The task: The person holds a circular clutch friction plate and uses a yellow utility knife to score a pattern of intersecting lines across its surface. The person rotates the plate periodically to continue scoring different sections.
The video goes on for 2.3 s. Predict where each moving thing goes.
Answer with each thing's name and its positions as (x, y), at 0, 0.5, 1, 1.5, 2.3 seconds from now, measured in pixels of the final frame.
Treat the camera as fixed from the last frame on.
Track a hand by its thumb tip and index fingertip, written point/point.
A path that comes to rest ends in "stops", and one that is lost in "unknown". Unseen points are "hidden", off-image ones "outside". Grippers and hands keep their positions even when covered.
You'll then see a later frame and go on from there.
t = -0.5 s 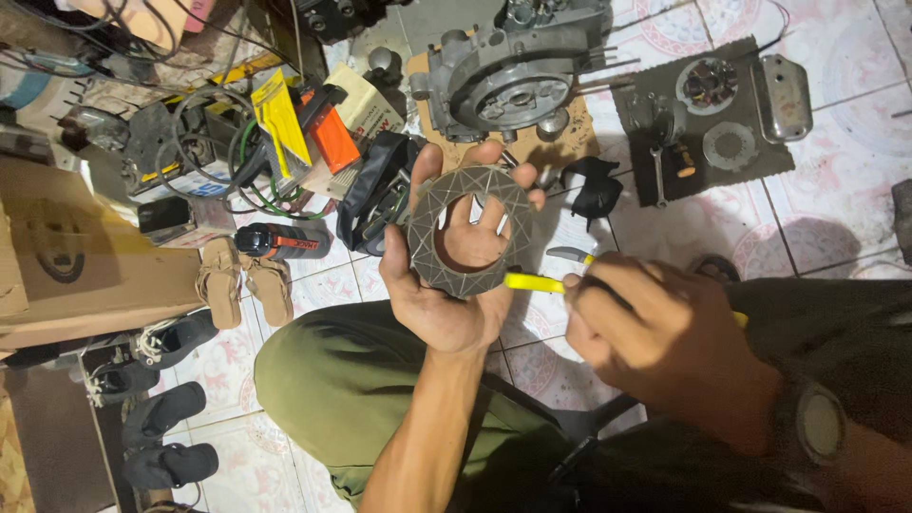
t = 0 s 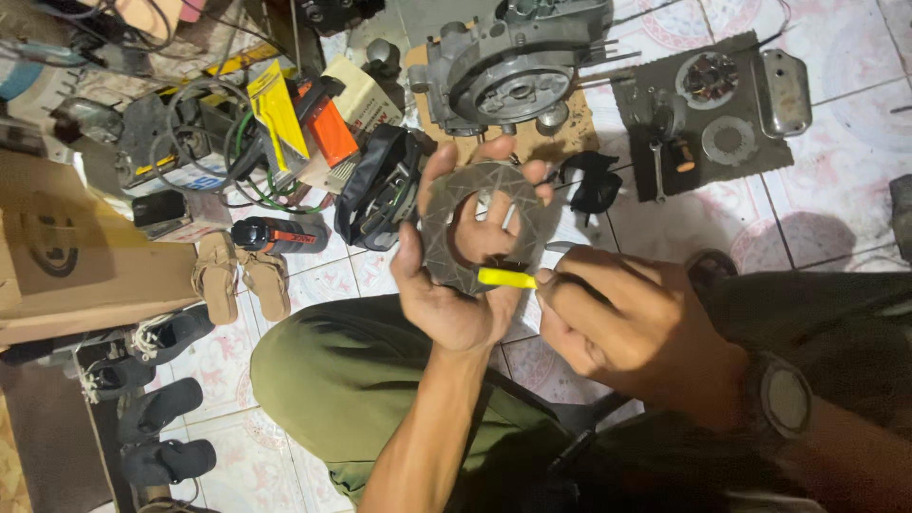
left hand: (409, 237)/(453, 158) (408, 239)/(444, 165) (403, 241)/(443, 165) (405, 243)/(443, 167) (406, 232)/(435, 165)
right hand: (565, 291)/(569, 311) (562, 285)/(579, 320) (572, 284)/(590, 324) (571, 286)/(599, 329) (573, 284)/(579, 314)

